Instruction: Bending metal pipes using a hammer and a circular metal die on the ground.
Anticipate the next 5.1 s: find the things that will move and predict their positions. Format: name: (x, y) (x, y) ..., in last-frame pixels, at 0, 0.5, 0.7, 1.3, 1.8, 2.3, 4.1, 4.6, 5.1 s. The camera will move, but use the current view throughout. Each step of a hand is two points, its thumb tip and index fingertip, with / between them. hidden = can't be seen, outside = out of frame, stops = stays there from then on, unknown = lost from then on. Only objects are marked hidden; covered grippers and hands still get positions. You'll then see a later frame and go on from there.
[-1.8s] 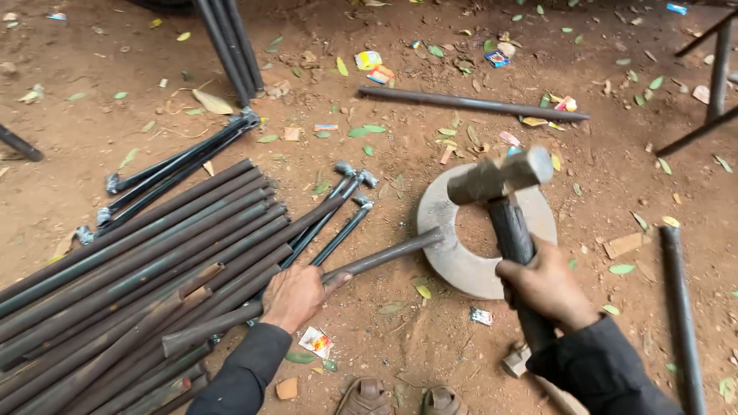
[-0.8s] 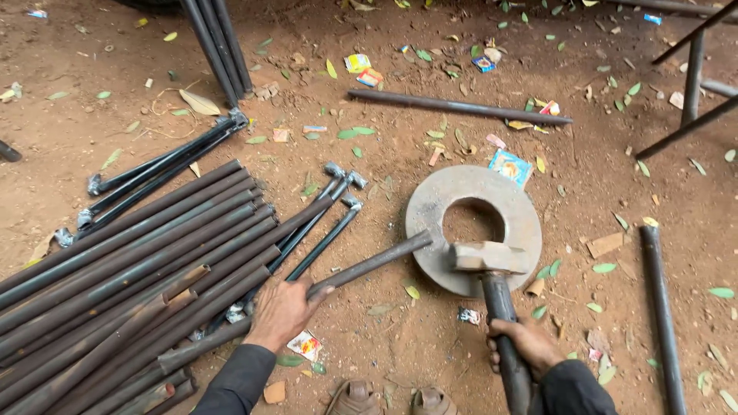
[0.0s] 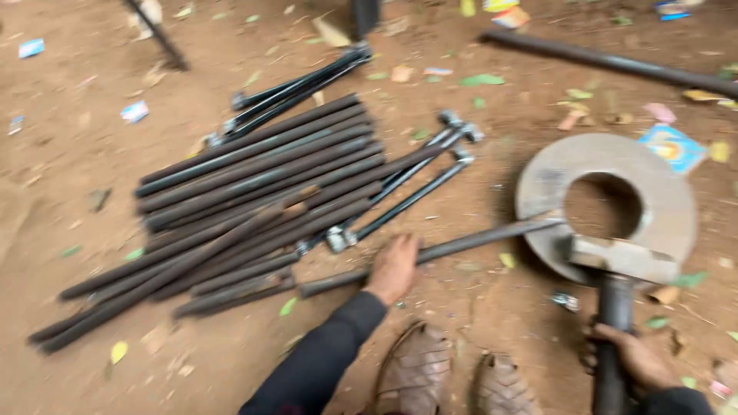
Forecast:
dark metal pipe: (429, 254) (447, 248) (434, 249) (417, 249) (440, 246) (417, 248) hidden hidden hidden
dark metal pipe: (164, 277) (164, 277) (164, 277) (164, 277) (164, 277) (164, 277) (164, 277) (166, 277) (362, 270)
left hand: (428, 268)/(420, 242) (432, 266)/(424, 243) (428, 262)/(425, 241) (420, 257)/(416, 239) (423, 268)/(413, 239) (409, 266)/(399, 237) (281, 236)/(267, 226) (232, 248)/(218, 236) (384, 195)/(379, 175)
right hand: (595, 328)/(592, 325) (604, 325)/(598, 329) (602, 330)/(597, 332) (588, 330)/(585, 324) (626, 313)/(632, 320) (684, 293)/(678, 297) unknown

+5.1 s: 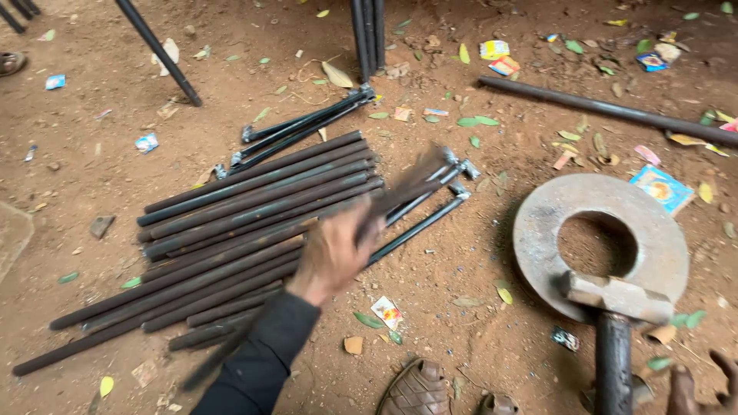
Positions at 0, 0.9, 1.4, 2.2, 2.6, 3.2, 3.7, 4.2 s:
sledgehammer with dark handle: (613, 337) (613, 337) (634, 341) (616, 344) (605, 329) (634, 323) (631, 288) (624, 248)
dark metal pipe: (314, 271) (383, 271) (415, 288) (378, 290) (343, 302) (352, 299) (358, 280) (339, 306)
left hand: (376, 223)/(373, 204) (267, 277)/(300, 271) (346, 312)/(348, 318) (404, 284)/(380, 286) (396, 286)/(380, 277) (411, 283)/(382, 294) (402, 281)/(380, 285) (407, 288)/(374, 295)
right hand: (684, 364)/(711, 359) (650, 363)/(678, 343) (611, 357)/(653, 339) (595, 360)/(641, 343) (599, 350)/(595, 351) (619, 355)/(602, 346) (609, 325)/(634, 295) (603, 286)/(623, 294)

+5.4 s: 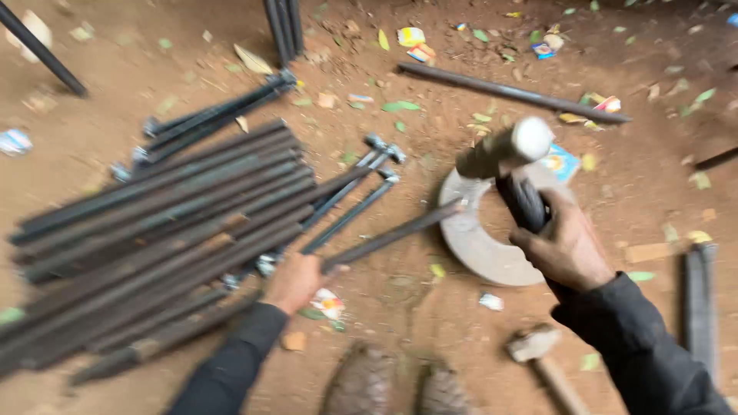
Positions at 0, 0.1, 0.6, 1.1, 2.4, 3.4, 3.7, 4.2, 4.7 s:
sledgehammer with dark handle: (521, 196) (562, 179) (521, 205) (516, 239) (515, 232) (515, 280) (556, 264) (516, 242) (539, 211)
dark metal pipe: (306, 274) (307, 276) (308, 274) (318, 269) (312, 273) (319, 284) (324, 278) (311, 274) (308, 274)
left hand: (347, 270)/(319, 273) (346, 270)/(321, 275) (345, 271)/(325, 275) (349, 273)/(326, 272) (349, 272)/(328, 276) (342, 287)/(324, 273) (348, 282)/(323, 291) (343, 279)/(314, 282) (342, 273)/(311, 281)
right hand: (518, 242)/(534, 209) (541, 226)/(565, 181) (514, 242)/(526, 217) (515, 262)/(529, 238) (509, 258)/(522, 242) (502, 310)/(524, 289) (538, 292)/(554, 271) (516, 272)/(525, 255) (520, 247)/(541, 210)

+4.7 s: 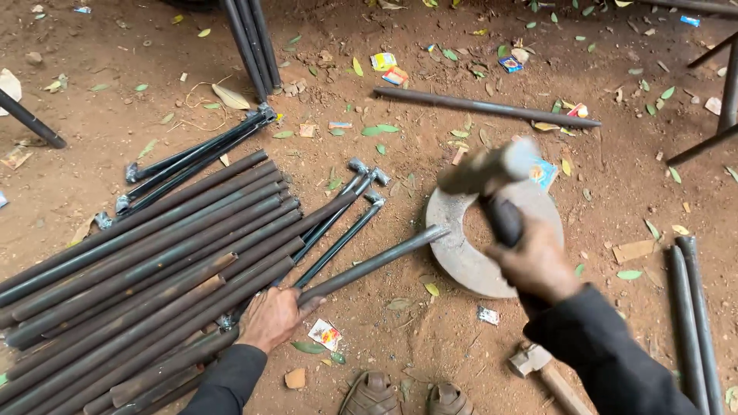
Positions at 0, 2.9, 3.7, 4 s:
sledgehammer with dark handle: (503, 216) (530, 308) (525, 310) (523, 308)
dark metal pipe: (283, 309) (466, 131) stops
dark metal pipe: (175, 340) (167, 340) (210, 327) (370, 284)
left hand: (323, 300)/(293, 312) (215, 309)/(199, 300) (256, 310)/(253, 286) (388, 278)/(374, 249)
right hand: (489, 253)/(505, 214) (517, 343)/(522, 336) (508, 345)/(511, 337) (507, 337)/(505, 333)

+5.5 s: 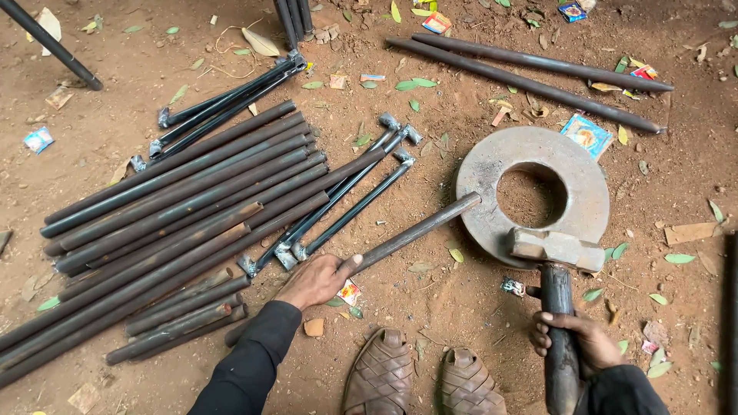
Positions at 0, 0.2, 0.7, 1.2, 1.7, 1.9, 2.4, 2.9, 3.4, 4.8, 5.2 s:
sledgehammer with dark handle: (556, 288) (554, 288) (554, 290) (554, 291) (556, 292) (553, 287) (697, 213) (547, 222) (576, 222) (546, 216) (553, 215)
dark metal pipe: (352, 266) (351, 268) (353, 264) (352, 266) (348, 272) (349, 266) (338, 263) (329, 261) (341, 252) stops
left hand: (359, 262)/(335, 286) (357, 263)/(337, 284) (360, 272)/(340, 262) (358, 264)/(345, 272) (351, 258)/(337, 283) (359, 266)/(340, 270) (368, 262)/(347, 261) (366, 257)/(337, 261) (368, 256)/(346, 258) (368, 252)/(344, 249) (368, 251)/(345, 251)
right hand: (545, 317)/(535, 297) (543, 317)/(533, 301) (543, 318)/(545, 322) (542, 319)/(545, 318) (543, 319)/(540, 312) (543, 317)/(540, 309) (636, 254)/(667, 224) (535, 250)/(557, 222) (543, 247)/(570, 212) (529, 255)/(549, 233) (531, 254)/(558, 225)

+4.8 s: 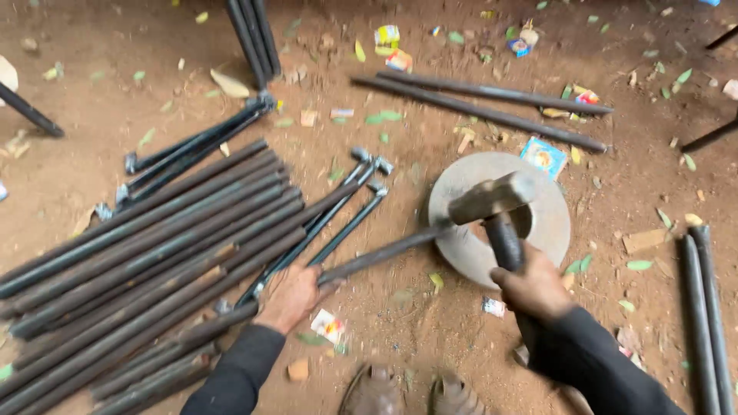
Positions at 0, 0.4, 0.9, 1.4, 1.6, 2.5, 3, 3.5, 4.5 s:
sledgehammer with dark handle: (503, 237) (508, 237) (642, 175) (534, 221) (567, 197) (495, 262) (531, 291) (531, 291) (518, 285)
dark metal pipe: (311, 282) (313, 286) (320, 289) (315, 284) (310, 292) (300, 297) (301, 280) (338, 260) (316, 283)
left hand: (341, 288)/(318, 286) (341, 287)/(318, 289) (340, 290)/(318, 285) (343, 287)/(319, 287) (338, 291)/(314, 291) (332, 296)/(303, 305) (279, 292)/(267, 287) (371, 253)/(399, 265) (330, 288)/(304, 295)
right hand: (495, 275)/(511, 251) (497, 274)/(517, 243) (591, 222)/(614, 182) (518, 263)/(528, 250) (541, 240)/(555, 222) (488, 293)/(499, 272) (538, 304)/(555, 283) (426, 265)/(426, 231) (509, 316)/(520, 298)

